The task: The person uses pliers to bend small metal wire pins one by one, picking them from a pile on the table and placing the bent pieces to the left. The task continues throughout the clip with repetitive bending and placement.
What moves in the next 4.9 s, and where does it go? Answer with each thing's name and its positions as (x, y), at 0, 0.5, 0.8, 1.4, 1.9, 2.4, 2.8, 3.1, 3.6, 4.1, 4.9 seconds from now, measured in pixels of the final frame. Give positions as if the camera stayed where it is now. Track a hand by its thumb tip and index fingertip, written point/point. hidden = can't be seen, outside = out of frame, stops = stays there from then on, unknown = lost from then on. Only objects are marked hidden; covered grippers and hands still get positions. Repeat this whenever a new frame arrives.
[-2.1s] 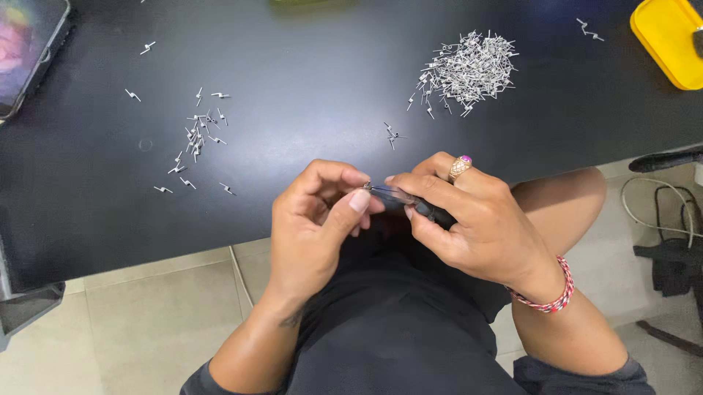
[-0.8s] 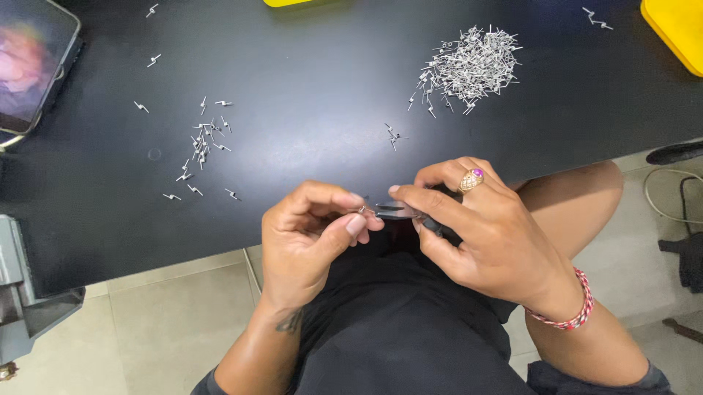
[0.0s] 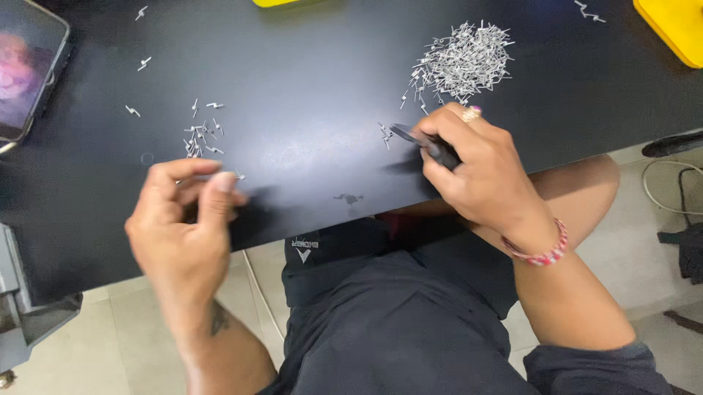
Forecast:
black-handled pliers: (425, 143) (412, 140) (450, 164) (420, 199) (417, 200) (411, 206) (413, 210) (415, 216) (436, 155) (383, 132) (414, 191)
thin mandrel tool with yellowish grip: (336, 205) (325, 199) (385, 201) (353, 213) (361, 196) (351, 210) (343, 221) hidden hidden hidden hidden
small metal wire pin: hidden hidden (398, 191) (362, 180) (371, 184) (363, 185) (366, 195) (367, 204) hidden hidden hidden
small metal wire pin: hidden hidden (386, 139) (386, 139) (386, 139) (386, 139) (386, 139) (386, 139) (386, 139) (385, 158) (383, 192)
left hand: (226, 171)/(215, 168) (322, 199)/(325, 188) (381, 202)/(384, 195) (355, 187)/(354, 186) (368, 203)/(377, 175) (355, 189)/(355, 190) (364, 210)/(356, 202) (361, 218)/(358, 214) (255, 181)/(255, 173) (279, 195)/(285, 173) (377, 200)/(378, 190)
right hand: (434, 152)/(423, 144) (411, 147)/(405, 139) (403, 186)/(424, 174) (418, 201)/(398, 181) (421, 200)/(399, 187) (412, 213)/(390, 192) (414, 214)/(397, 199) (413, 216)/(395, 206) (433, 162)/(431, 154) (391, 136)/(383, 128) (385, 193)/(391, 188)

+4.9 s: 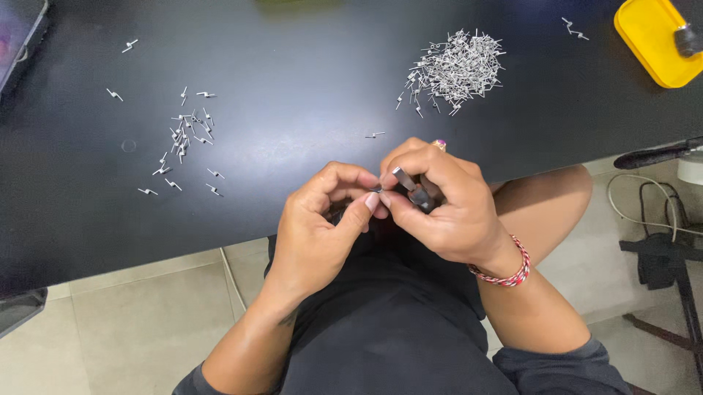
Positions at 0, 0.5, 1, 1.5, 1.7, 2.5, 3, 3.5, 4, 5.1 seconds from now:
black-handled pliers: (413, 189) (404, 195) (401, 198) (394, 207) (392, 218) (410, 210) (398, 227) (414, 222) (368, 144) (412, 201)
thin mandrel tool with yellowish grip: hidden (342, 209) (341, 189) (334, 216) (331, 227) (339, 227) (327, 244) (309, 268) (199, 208) (343, 216)
small metal wire pin: (379, 190) (351, 177) (354, 177) (349, 186) (349, 202) (347, 198) (354, 224) (322, 271) hidden hidden
small metal wire pin: (375, 135) (375, 135) (375, 135) (375, 135) (375, 135) (375, 135) (375, 135) (375, 135) hidden (354, 181)
left hand: (375, 197)/(376, 187) (345, 185)/(346, 183) (350, 187)/(352, 170) (338, 187)/(339, 189) (335, 196)/(338, 206) (345, 205)/(342, 186) (349, 229)/(349, 223) (316, 266)/(304, 252) (180, 177)/(182, 171) (348, 192)/(349, 186)
right hand: (383, 190)/(391, 185) (404, 198)/(383, 175) (409, 203)/(388, 185) (400, 214)/(380, 190) (398, 220)/(377, 207) (408, 208)/(390, 190) (402, 221)/(384, 204) (414, 218)/(403, 203) (385, 143)/(369, 140) (409, 203)/(394, 185)

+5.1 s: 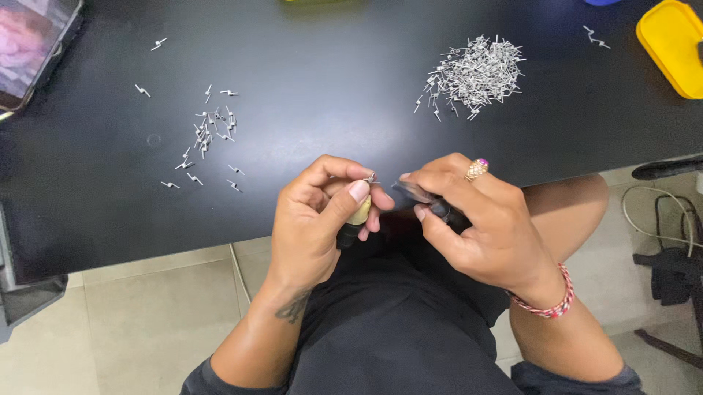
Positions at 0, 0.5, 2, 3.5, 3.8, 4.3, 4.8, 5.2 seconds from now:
black-handled pliers: (428, 200) (420, 201) (422, 216) (413, 269) (425, 255) (426, 129) (444, 169) (413, 162)
thin mandrel tool with yellowish grip: (359, 212) (363, 216) (367, 227) hidden (358, 281) (201, 197) (322, 188) (352, 188)
small metal wire pin: (371, 178) (377, 185) (375, 203) (374, 280) (365, 279) hidden hidden hidden
left hand: (365, 188)/(367, 183) (369, 191)/(378, 185) (368, 206)/(368, 208) (366, 270)/(370, 270) (359, 271)/(349, 263) (196, 161)/(187, 161) (320, 190)/(325, 181) (353, 193)/(356, 172)
right hand: (425, 202)/(411, 184) (418, 197)/(400, 182) (420, 217)/(405, 203) (427, 262)/(404, 244) (436, 243)/(415, 228) (433, 141)/(430, 129) (437, 169)/(427, 160) (419, 164)/(404, 155)

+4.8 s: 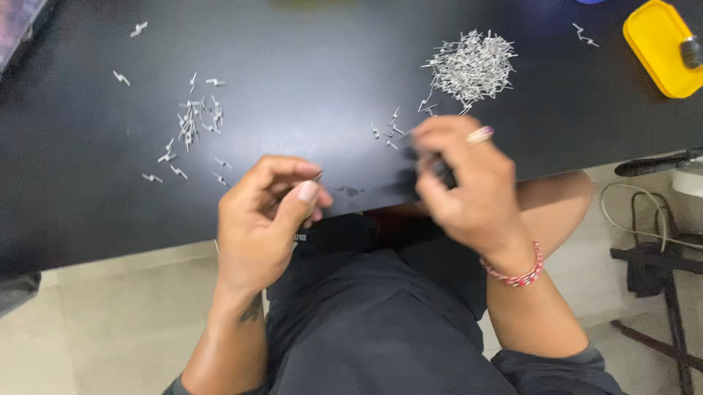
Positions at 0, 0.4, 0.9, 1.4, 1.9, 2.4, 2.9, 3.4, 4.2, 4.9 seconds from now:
black-handled pliers: (436, 165) (404, 157) (391, 147) (444, 146) (435, 185) (418, 200) (414, 204) (417, 211) (429, 216) (427, 224)
thin mandrel tool with yellowish grip: (312, 183) (342, 183) (354, 183) (377, 188) (365, 212) (359, 215) (348, 199) (354, 213) (361, 209) (344, 242)
small metal wire pin: hidden hidden hidden (390, 176) (379, 182) (372, 180) (368, 186) (373, 193) (366, 205) (352, 241)
left hand: (310, 185)/(315, 175) (344, 188)/(347, 167) (355, 186)/(362, 174) (373, 189)/(374, 182) (370, 187)/(373, 186) (365, 189)/(365, 187) (373, 196)/(357, 178) (377, 209)/(366, 192) (364, 214)/(357, 195) (348, 235)/(345, 235)
right hand: (429, 165)/(419, 155) (411, 159)/(396, 150) (403, 150)/(389, 142) (404, 163)/(420, 155) (414, 194)/(411, 183) (418, 199)/(399, 178) (422, 208)/(401, 187) (425, 212)/(404, 198) (428, 210)/(410, 191) (428, 223)/(421, 209)

